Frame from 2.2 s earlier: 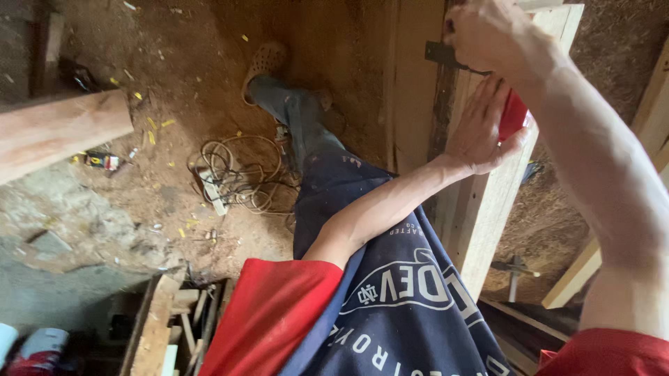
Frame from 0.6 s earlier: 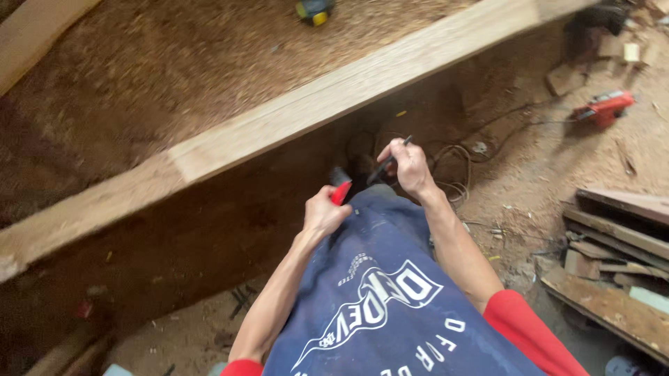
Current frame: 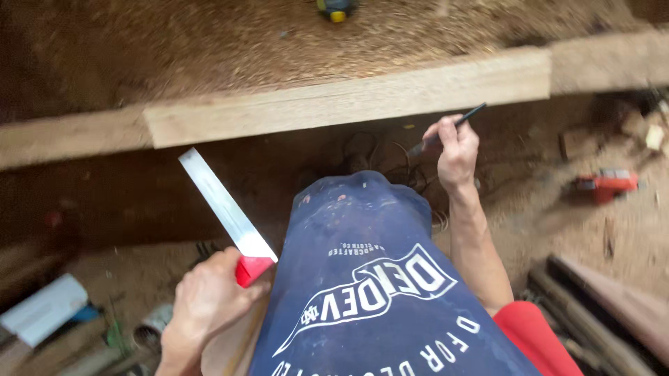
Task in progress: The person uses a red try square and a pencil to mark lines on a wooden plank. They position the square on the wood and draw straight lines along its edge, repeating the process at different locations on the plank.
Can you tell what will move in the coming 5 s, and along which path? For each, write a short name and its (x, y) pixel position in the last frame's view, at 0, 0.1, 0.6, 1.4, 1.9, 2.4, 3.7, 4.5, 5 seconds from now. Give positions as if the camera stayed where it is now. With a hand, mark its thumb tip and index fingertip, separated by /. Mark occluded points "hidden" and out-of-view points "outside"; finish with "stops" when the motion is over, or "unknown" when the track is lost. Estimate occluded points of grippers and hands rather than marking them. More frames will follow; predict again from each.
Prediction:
red-handled try square: (235, 219) (213, 200) (421, 86) (482, 96) (454, 74) (455, 55) (284, 39) (284, 62) (286, 65)
dark pencil: (450, 127) (435, 113) (454, 129) (488, 151) (468, 141) (465, 128) (458, 103) (480, 92) (532, 99)
pale wooden plank: (350, 99) (350, 99) (350, 99) (358, 100) (352, 100) (339, 60) (181, 43) stops
left hand: (269, 285)/(240, 269) (271, 265)/(241, 252) (394, 149)/(396, 138) (336, 133)/(332, 70) (333, 130)/(329, 73) (309, 91)/(307, 40) (312, 112)/(292, 92) (316, 112)/(290, 99) (319, 113)/(294, 99)
right hand: (446, 117)/(435, 128) (427, 123)/(412, 138) (415, 147)/(438, 151) (449, 147)/(466, 166) (429, 141)/(446, 154) (422, 128)/(442, 143) (449, 91)/(438, 91) (469, 85)/(463, 84) (512, 91)/(505, 97)

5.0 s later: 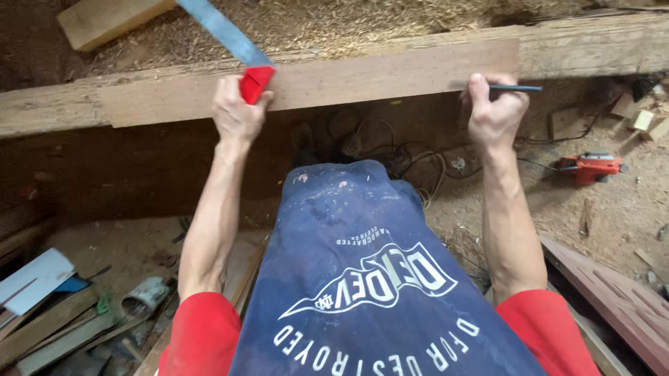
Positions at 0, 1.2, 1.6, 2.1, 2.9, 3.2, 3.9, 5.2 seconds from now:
red-handled try square: (232, 39) (283, 85) (282, 82) (280, 80) (275, 68) (276, 72) (275, 88) (284, 82)
dark pencil: (498, 88) (316, 112) (315, 110) (314, 108) (306, 96) (288, 82) (355, 145) (312, 102)
left hand: (275, 94)/(244, 79) (255, 134)/(279, 105) (254, 131)/(275, 106) (255, 132)/(276, 106) (253, 134)/(273, 106) (251, 134)/(272, 106) (250, 132)/(268, 106) (260, 132)/(280, 104)
right hand: (477, 78)/(472, 84) (286, 117)/(301, 130) (285, 116)/(300, 129) (284, 115)/(300, 128) (296, 89)/(296, 83) (280, 77)/(281, 70) (347, 135)/(347, 132) (305, 95)/(305, 89)

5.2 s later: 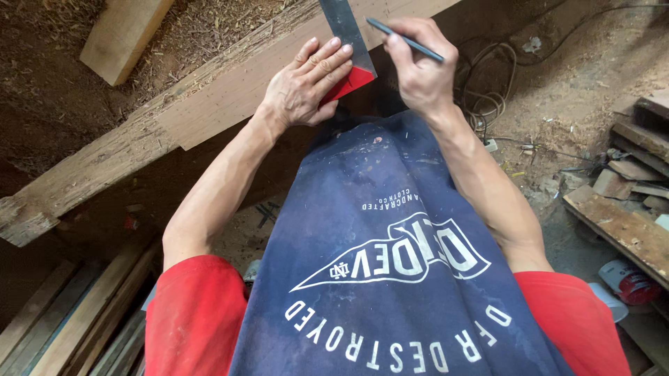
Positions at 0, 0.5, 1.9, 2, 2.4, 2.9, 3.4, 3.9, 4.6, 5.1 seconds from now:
red-handled try square: (346, 31) (343, 25) outside outside outside outside outside outside outside outside
dark pencil: (406, 41) (406, 49) (472, 50) (469, 40) (426, 2) outside (488, 45) (485, 45) outside outside
left hand: (334, 103)/(349, 61) (334, 104)/(349, 61) (367, 86)/(384, 40) (367, 86)/(384, 40) (367, 86)/(384, 39) (366, 86)/(383, 39) (369, 84)/(389, 38) stops
right hand: (394, 36)/(392, 27) (395, 44)/(393, 37) (462, 45)/(460, 35) (456, 38)/(456, 26) (420, 3)/outside outside (479, 41)/(477, 33) (477, 40)/(473, 34) outside outside

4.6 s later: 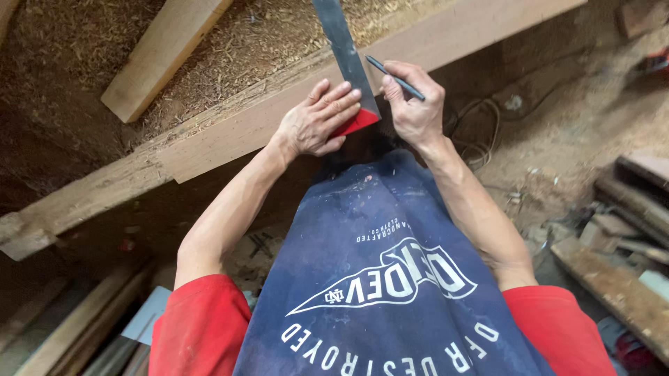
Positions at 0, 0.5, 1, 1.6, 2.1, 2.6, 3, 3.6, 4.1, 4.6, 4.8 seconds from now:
red-handled try square: (349, 61) (348, 56) (344, 52) (209, 141) (196, 133) (200, 128) (200, 129) (197, 125) (211, 127) (216, 135) (200, 125)
dark pencil: (395, 78) (396, 80) (427, 111) (324, 105) (189, 140) (184, 133) (191, 139) (183, 149) (168, 120) (169, 156) (163, 128)
left hand: (342, 139)/(357, 103) (343, 141)/(358, 103) (347, 135)/(358, 103) (236, 183)/(238, 182) (233, 159)/(242, 157) (240, 158)/(248, 153) (240, 157)/(249, 153) (240, 156)/(250, 152) (242, 152)/(252, 150) (240, 153)/(250, 150) (238, 156)/(248, 153)
right hand: (386, 78)/(387, 65) (389, 78)/(387, 66) (413, 114)/(413, 105) (312, 102)/(320, 104) (179, 141)/(186, 138) (184, 143)/(182, 134) (192, 148)/(191, 141) (184, 160)/(187, 153) (174, 132)/(180, 128) (169, 163)/(170, 162) (164, 137)/(170, 135)

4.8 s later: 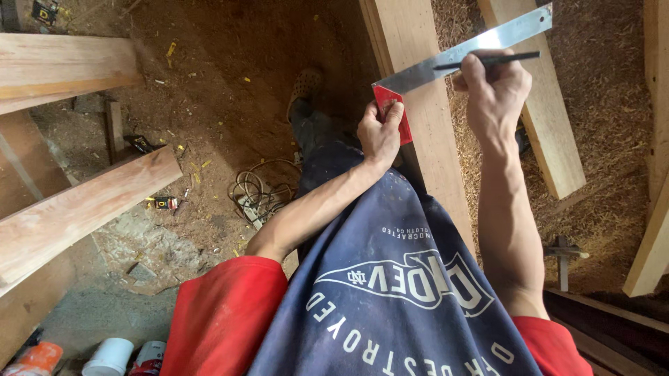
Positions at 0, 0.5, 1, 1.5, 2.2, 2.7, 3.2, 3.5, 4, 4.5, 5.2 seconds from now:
red-handled try square: (444, 63) (446, 60) (446, 61) (443, 36) (442, 28) (437, 32) (450, 27) (526, 138) (529, 242) (482, 283) (483, 286)
dark pencil: (487, 61) (467, 70) (498, 23) (478, 47) (463, 44) outside (500, 11) (505, 152) (484, 260) (438, 313) (436, 304)
left hand: (399, 102)/(393, 106) (399, 102)/(393, 103) (399, 101)/(391, 105) (392, 79)/(388, 86) (391, 74)/(383, 76) (391, 73)/(383, 75) (394, 76)/(386, 80) (470, 146)/(465, 134) (456, 242)/(482, 242) (454, 297)/(471, 304) (433, 288)/(458, 298)
right hand: (475, 56)/(469, 56) (455, 65)/(453, 64) (487, 19)/(480, 23) (465, 42)/(461, 40) (452, 38)/(447, 39) outside (460, 29)/(447, 36) (487, 145)/(474, 144) (475, 242)/(478, 249) (439, 298)/(434, 305) (442, 293)/(435, 297)

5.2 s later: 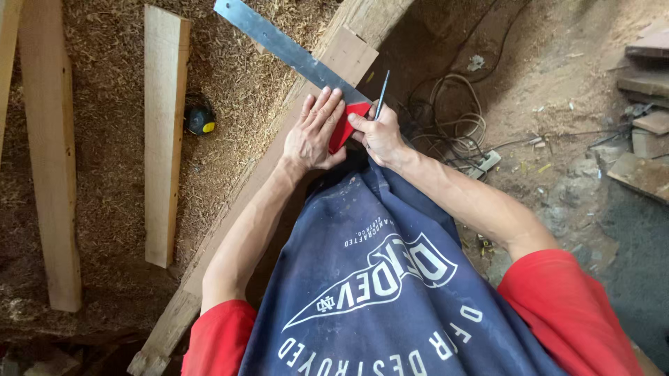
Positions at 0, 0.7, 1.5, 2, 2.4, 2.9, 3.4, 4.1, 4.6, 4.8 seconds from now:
red-handled try square: (310, 68) (310, 65) (306, 62) (308, 64) (317, 68) (324, 67) (322, 67) (310, 61) (334, 45) (336, 42)
dark pencil: (382, 98) (433, 71) (346, 66) (347, 62) (411, 70) (412, 60) (357, 56) (381, 81) (431, 57) (438, 52)
left hand: (344, 151)/(342, 100) (345, 146)/(342, 99) (345, 149)/(342, 100) (344, 151)/(342, 100) (347, 146)/(344, 98) (350, 142)/(346, 93) (348, 142)/(346, 93) (347, 143)/(345, 95) (363, 124)/(360, 72) (364, 122)/(361, 70)
right hand: (354, 115)/(370, 112) (435, 62)/(415, 74) (341, 68)/(337, 59) (337, 65)/(335, 58) (401, 73)/(399, 67) (402, 59)/(400, 57) (348, 58)/(346, 49) (371, 80)/(368, 78) (421, 56)/(420, 53) (428, 49)/(428, 47)

